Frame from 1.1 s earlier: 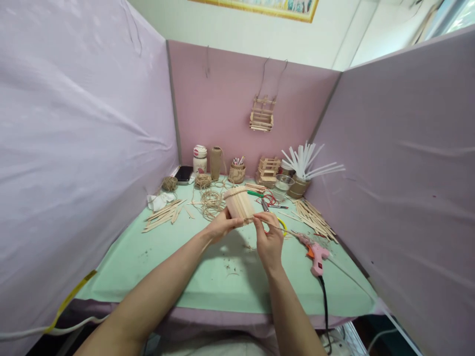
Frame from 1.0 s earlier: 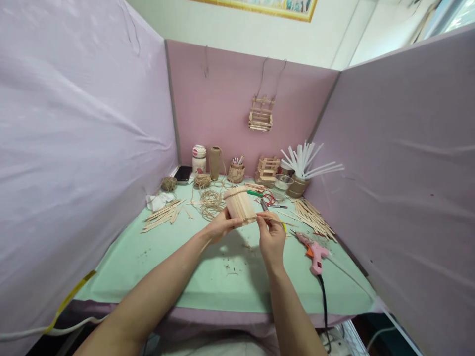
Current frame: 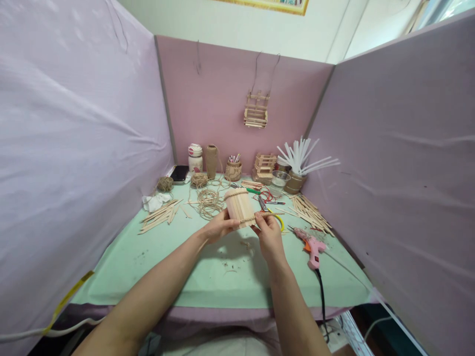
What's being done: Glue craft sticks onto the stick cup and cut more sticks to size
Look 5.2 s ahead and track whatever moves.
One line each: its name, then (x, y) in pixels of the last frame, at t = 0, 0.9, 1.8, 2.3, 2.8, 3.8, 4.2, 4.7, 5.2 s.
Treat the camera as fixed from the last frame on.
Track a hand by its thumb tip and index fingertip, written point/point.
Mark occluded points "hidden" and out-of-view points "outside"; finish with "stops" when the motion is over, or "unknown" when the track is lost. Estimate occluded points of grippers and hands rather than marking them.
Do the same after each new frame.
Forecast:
braided jute strip: (257, 217) (252, 219) (248, 222) (247, 224) (246, 224) (249, 221) stops
right hand: (257, 212)/(257, 214) (257, 216)/(257, 217) (251, 217)/(252, 218) (247, 218)/(244, 214) (246, 221)/(242, 217) (246, 223)/(245, 216) (251, 216)/(251, 213) (254, 216)/(257, 220) (255, 217)/(256, 219)

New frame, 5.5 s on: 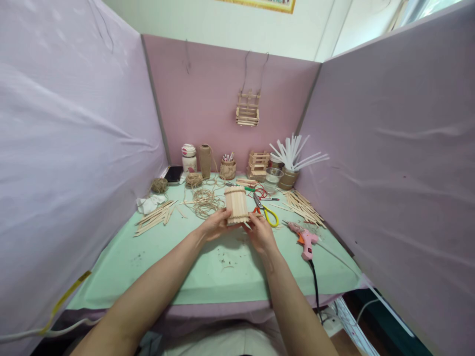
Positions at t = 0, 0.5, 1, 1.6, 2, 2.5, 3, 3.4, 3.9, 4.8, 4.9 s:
pink hot glue gun: (306, 239) (306, 239) (306, 239) (306, 239) (306, 239) (306, 239) (306, 239) (306, 239) (303, 237) (292, 221) (289, 222)
braided jute strip: (246, 217) (246, 218) (246, 217) (247, 217) (248, 215) (249, 213) (232, 225) (231, 229) (229, 235) stops
right hand: (249, 212)/(251, 216) (247, 214)/(248, 217) (249, 212)/(249, 216) (248, 214)/(249, 216) (251, 212)/(250, 215) (256, 213)/(256, 215) (231, 235)/(228, 235) (226, 244)/(226, 241) (305, 231)/(310, 241) (289, 232)/(289, 238) (283, 234)/(283, 238)

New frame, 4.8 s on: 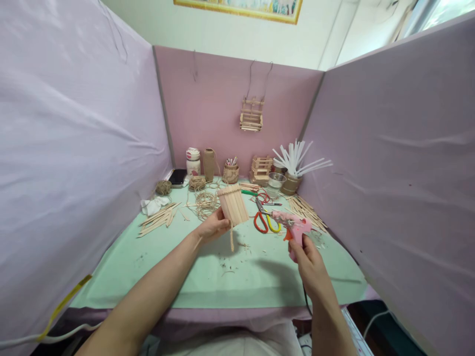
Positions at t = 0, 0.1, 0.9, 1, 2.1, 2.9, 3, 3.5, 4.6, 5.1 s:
pink hot glue gun: (295, 226) (291, 228) (278, 234) (276, 235) (264, 243) (262, 241) (263, 241) (265, 241) (271, 240) (272, 239)
right hand: (291, 238)/(291, 244) (285, 240)/(285, 244) (268, 246)/(267, 239) (268, 247)/(265, 243) (257, 250)/(251, 235) (258, 251)/(252, 235) (257, 250)/(252, 236) (260, 249)/(253, 233) (264, 248)/(259, 231) (265, 246)/(259, 229)

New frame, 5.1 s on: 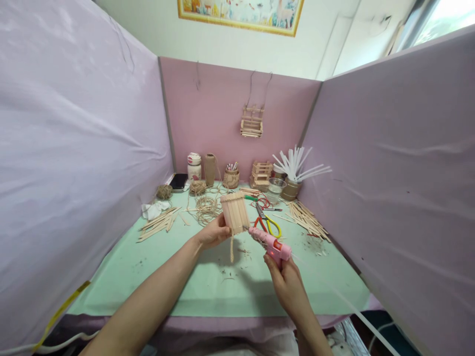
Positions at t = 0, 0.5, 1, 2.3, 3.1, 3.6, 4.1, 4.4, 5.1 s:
craft stick cup: (235, 213) (235, 213) (234, 212) (225, 207) (228, 210) stops
pink hot glue gun: (272, 245) (274, 245) (296, 239) (307, 253) stops
braided jute strip: (232, 248) (232, 249) (230, 247) (241, 217) (242, 221) (242, 222) (240, 223) (241, 222) (239, 215)
left hand: (230, 231)/(239, 211) (230, 231)/(239, 211) (230, 229)/(236, 212) (229, 220)/(233, 208) (231, 223)/(236, 208) (232, 224)/(235, 206) (227, 216)/(239, 213) (227, 211)/(240, 213) (224, 209)/(237, 213)
right hand: (266, 253)/(259, 235) (267, 252)/(262, 236) (290, 240)/(283, 246) (243, 216)/(241, 218) (246, 214)/(248, 224) (245, 215)/(244, 222) (243, 217)/(241, 219) (245, 216)/(242, 221) (244, 218)/(241, 213)

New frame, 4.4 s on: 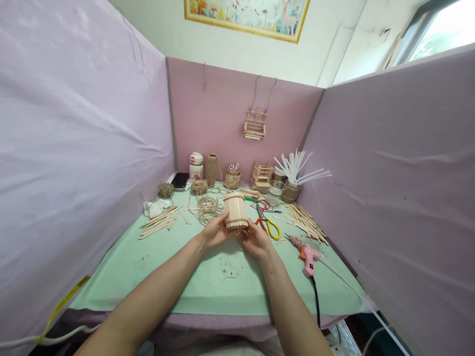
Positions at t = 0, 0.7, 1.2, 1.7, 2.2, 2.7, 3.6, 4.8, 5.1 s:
left hand: (229, 210)/(242, 213) (227, 208)/(239, 213) (229, 210)/(237, 212) (229, 210)/(239, 213) (225, 208)/(234, 206) (228, 211)/(231, 202) (235, 216)/(236, 210) stops
right hand: (247, 217)/(244, 221) (247, 218)/(244, 213) (248, 219)/(245, 211) (249, 218)/(249, 210) (253, 213)/(242, 220) (252, 215)/(249, 218) (248, 218)/(251, 214) (249, 218)/(250, 219) (247, 217)/(245, 215)

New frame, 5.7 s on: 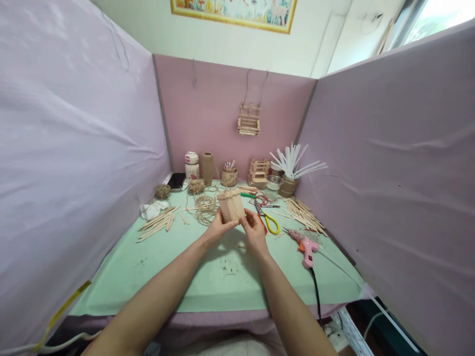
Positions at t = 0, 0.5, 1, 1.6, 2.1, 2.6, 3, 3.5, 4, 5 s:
pink hot glue gun: (306, 246) (306, 246) (306, 246) (306, 246) (306, 246) (307, 244) (296, 229) (274, 227) (280, 228) (270, 235)
left hand: (237, 223)/(231, 206) (237, 222)/(229, 205) (238, 223)/(228, 204) (232, 214)/(231, 202) (235, 220)/(232, 203) (237, 221)/(232, 205) (236, 221)/(232, 206) (233, 216)/(228, 196) (235, 224)/(233, 203) (234, 223)/(233, 207)
right hand: (241, 217)/(244, 209) (246, 216)/(244, 209) (239, 220)/(244, 211) (245, 216)/(246, 211) (272, 222)/(272, 217) (302, 247)/(311, 259) (295, 241)/(296, 239) (272, 238)/(274, 239) (273, 238)/(275, 233) (264, 244)/(261, 236)

